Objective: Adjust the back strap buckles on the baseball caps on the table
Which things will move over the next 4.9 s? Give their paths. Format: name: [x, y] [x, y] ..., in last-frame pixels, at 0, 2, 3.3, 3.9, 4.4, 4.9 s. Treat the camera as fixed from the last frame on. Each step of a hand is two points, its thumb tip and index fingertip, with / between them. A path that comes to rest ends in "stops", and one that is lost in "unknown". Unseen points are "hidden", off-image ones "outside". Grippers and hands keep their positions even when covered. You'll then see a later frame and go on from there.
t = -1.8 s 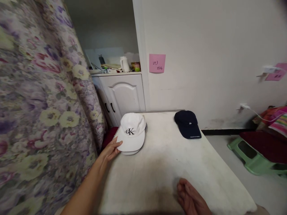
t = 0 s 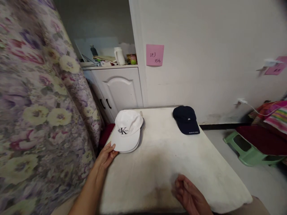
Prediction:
right hand: [184, 184]/[180, 179] [178, 175]/[175, 174] [139, 136]/[141, 137] [139, 136]/[141, 130] [139, 138]/[142, 133] [187, 135]/[188, 136]

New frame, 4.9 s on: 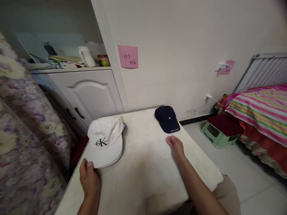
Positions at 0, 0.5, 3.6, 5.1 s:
white CK baseball cap: [104, 141] [104, 142] [105, 148] [105, 148]
navy baseball cap: [167, 119] [167, 118] outside outside
left hand: [92, 161]/[86, 158] [93, 160]/[86, 158] outside/[144, 210] outside
right hand: [169, 136]/[171, 136] [173, 127]/[171, 127] unknown

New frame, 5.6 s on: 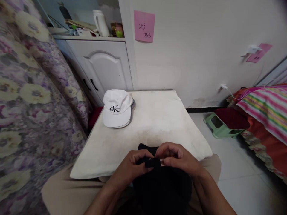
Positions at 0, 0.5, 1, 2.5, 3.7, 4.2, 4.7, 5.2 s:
navy baseball cap: [162, 184] [160, 183] [159, 186] [160, 184] [162, 178] [160, 170] [156, 160] [154, 158]
left hand: [155, 166]/[154, 167] [156, 161]/[154, 168] [159, 157]/[159, 161] [159, 164]/[156, 163] [144, 194]/[138, 197] [136, 139]/[136, 133] [134, 136]/[137, 135] [133, 146]/[137, 145]
right hand: [163, 164]/[160, 159] [160, 158]/[159, 159] [151, 169]/[154, 153] [160, 162]/[160, 162] [178, 141]/[178, 146] [193, 175]/[176, 161] [178, 143]/[177, 139] [181, 145]/[170, 146]

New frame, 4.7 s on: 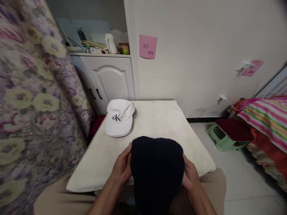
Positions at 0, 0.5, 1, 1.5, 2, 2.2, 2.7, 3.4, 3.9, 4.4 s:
navy baseball cap: [157, 172] [155, 169] [158, 169] [163, 167] [142, 131] [127, 93] [114, 112] [117, 118] stops
left hand: [136, 145]/[138, 145] [134, 155]/[138, 155] [137, 161]/[141, 158] [150, 191]/[155, 176] [126, 142]/[131, 128] [114, 102]/[115, 92] [103, 124]/[102, 114] [108, 129]/[106, 124] [109, 131]/[104, 129] [111, 134]/[102, 131]
right hand: [180, 154]/[178, 150] [182, 156]/[172, 157] [175, 146]/[166, 146] [175, 145]/[166, 144] [170, 144]/[169, 140] [170, 145]/[170, 141] [168, 145]/[168, 142] stops

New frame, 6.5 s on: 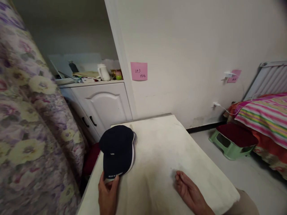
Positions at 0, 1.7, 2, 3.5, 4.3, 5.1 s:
right hand: [181, 175]/[179, 172] [181, 175]/[179, 173] [181, 174]/[178, 173] [208, 179]/[211, 168] [210, 179]/[213, 169] [208, 177]/[210, 168]

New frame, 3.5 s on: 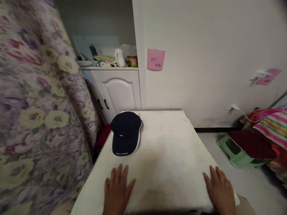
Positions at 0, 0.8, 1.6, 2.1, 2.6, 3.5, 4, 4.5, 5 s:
left hand: [127, 181]/[124, 169] [106, 181]/[101, 171] [124, 180]/[119, 168] [151, 174]/[149, 160] [151, 174]/[148, 161] [150, 173]/[148, 161] [150, 173]/[148, 161] [150, 173]/[149, 164] [146, 144]/[154, 155]
right hand: [206, 177]/[211, 168] [208, 177]/[213, 169] [206, 175]/[210, 168] [164, 171]/[166, 160] [164, 171]/[166, 160] [166, 172]/[167, 161] [166, 172]/[167, 161] [165, 172]/[166, 164] [170, 142]/[164, 159]

